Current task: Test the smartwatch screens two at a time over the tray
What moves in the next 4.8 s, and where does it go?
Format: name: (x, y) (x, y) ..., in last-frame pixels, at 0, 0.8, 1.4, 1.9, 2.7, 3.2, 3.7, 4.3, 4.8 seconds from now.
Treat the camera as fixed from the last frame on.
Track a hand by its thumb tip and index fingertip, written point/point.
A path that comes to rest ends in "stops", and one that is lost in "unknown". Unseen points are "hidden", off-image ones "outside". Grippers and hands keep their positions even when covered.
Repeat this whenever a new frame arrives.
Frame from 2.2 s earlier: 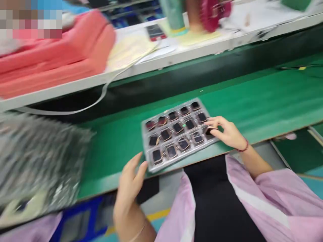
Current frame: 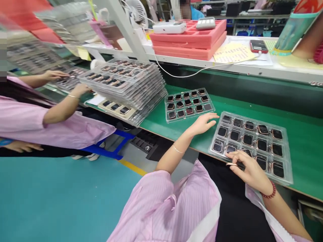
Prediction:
clear plastic tray of smartwatches: (249, 143) (239, 153) (239, 149) stops
rose-gold smartwatch with black screen: (233, 165) (236, 124) (242, 125) (242, 124) (242, 127) (242, 128) stops
rose-gold smartwatch with black screen: (227, 119) (222, 126) (231, 126) stops
left hand: (215, 121)/(219, 117) (224, 125)/(225, 122) (230, 126)/(232, 119) (228, 129)/(234, 121) (230, 128)/(232, 123) stops
right hand: (232, 166)/(234, 168) (240, 123)/(233, 119) (244, 126)/(237, 122) (240, 128)/(237, 120) (238, 129)/(235, 124) (238, 130)/(235, 125) (237, 130)/(234, 127) (239, 130)/(235, 125) (238, 133)/(233, 125)

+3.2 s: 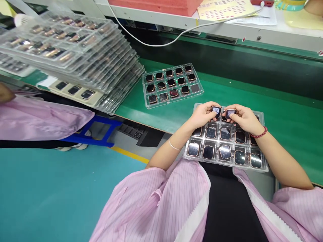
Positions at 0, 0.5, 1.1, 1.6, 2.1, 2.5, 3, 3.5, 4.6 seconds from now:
left hand: (218, 114)/(220, 109) (218, 114)/(221, 109) (218, 115)/(219, 111) (219, 116)/(220, 108) (220, 115)/(222, 102) (219, 117)/(222, 108) (219, 114)/(221, 111) (218, 114)/(222, 112) (219, 115)/(220, 108)

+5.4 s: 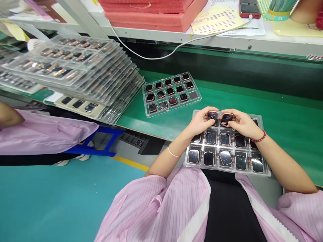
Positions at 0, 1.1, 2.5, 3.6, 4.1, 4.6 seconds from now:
left hand: (217, 121)/(218, 112) (213, 123)/(218, 112) (216, 121)/(218, 107) (219, 120)/(217, 114) (215, 112)/(218, 115) (217, 116)/(219, 110)
right hand: (226, 124)/(220, 114) (226, 124)/(220, 114) (225, 122)/(221, 113) (224, 123)/(219, 116) (225, 121)/(223, 122) (224, 123)/(223, 117)

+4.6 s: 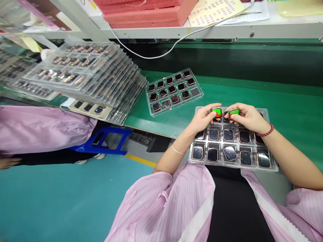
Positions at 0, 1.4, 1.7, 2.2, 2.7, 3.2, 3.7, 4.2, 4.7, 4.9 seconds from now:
rose-gold smartwatch with black screen: (234, 114) (231, 115) (232, 116) (231, 115) (230, 114) (230, 110) (243, 100) (235, 108) (233, 114) (234, 113)
rose-gold smartwatch with black screen: (217, 113) (215, 113) (214, 113) (215, 114) (214, 114) (213, 109) (212, 102) (217, 110) (218, 114) (219, 113)
left hand: (219, 112)/(222, 105) (222, 117)/(220, 109) (219, 118)/(221, 108) (218, 118)/(220, 107) (220, 116)/(220, 108) (220, 117)/(216, 99) (206, 96)/(218, 104) (220, 119)/(222, 102) (220, 117)/(224, 107) (221, 118)/(224, 105)
right hand: (227, 118)/(225, 112) (230, 120)/(223, 111) (228, 121)/(224, 114) (229, 121)/(223, 114) (229, 120)/(221, 110) (229, 122)/(225, 101) (248, 93)/(231, 105) (231, 116)/(228, 103) (228, 120)/(226, 112) (228, 119)/(226, 112)

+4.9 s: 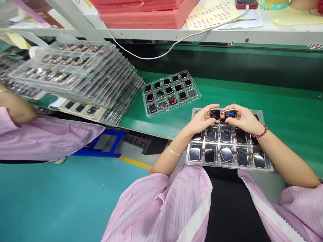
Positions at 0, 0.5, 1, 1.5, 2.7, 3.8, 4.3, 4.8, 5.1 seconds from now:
rose-gold smartwatch with black screen: (230, 114) (228, 116) (229, 116) (229, 116) (229, 117) (238, 110) hidden (235, 112) (236, 111)
rose-gold smartwatch with black screen: (216, 114) (214, 115) (215, 115) (214, 115) (213, 115) (227, 161) (216, 114) stops
left hand: (218, 119)/(220, 107) (218, 118)/(220, 109) (217, 121)/(221, 111) (218, 119)/(220, 111) (216, 120)/(219, 109) (219, 170)/(248, 151) (218, 121)/(220, 109) (216, 120)/(218, 109) (217, 118)/(220, 109)
right hand: (225, 121)/(223, 113) (224, 122)/(222, 114) (224, 122)/(221, 115) (224, 122)/(221, 115) (225, 123)/(222, 117) (246, 109)/(234, 103) unknown

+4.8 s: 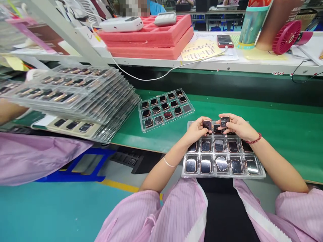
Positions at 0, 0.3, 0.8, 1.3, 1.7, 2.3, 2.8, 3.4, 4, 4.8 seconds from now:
rose-gold smartwatch with black screen: (225, 122) (226, 122) (248, 133) (306, 160) (226, 117) (224, 117) (222, 117) (219, 122) (219, 123) (222, 122)
rose-gold smartwatch with black screen: (207, 125) (207, 125) (172, 145) (183, 135) (211, 121) (207, 120) (209, 117) (211, 123) (212, 123) (207, 122)
left hand: (209, 131)/(210, 121) (209, 129)/(212, 121) (163, 143)/(178, 116) (184, 128)/(191, 111) (216, 122)/(216, 119) (210, 126)/(211, 116) (210, 123)/(212, 111) (212, 125)/(211, 114) stops

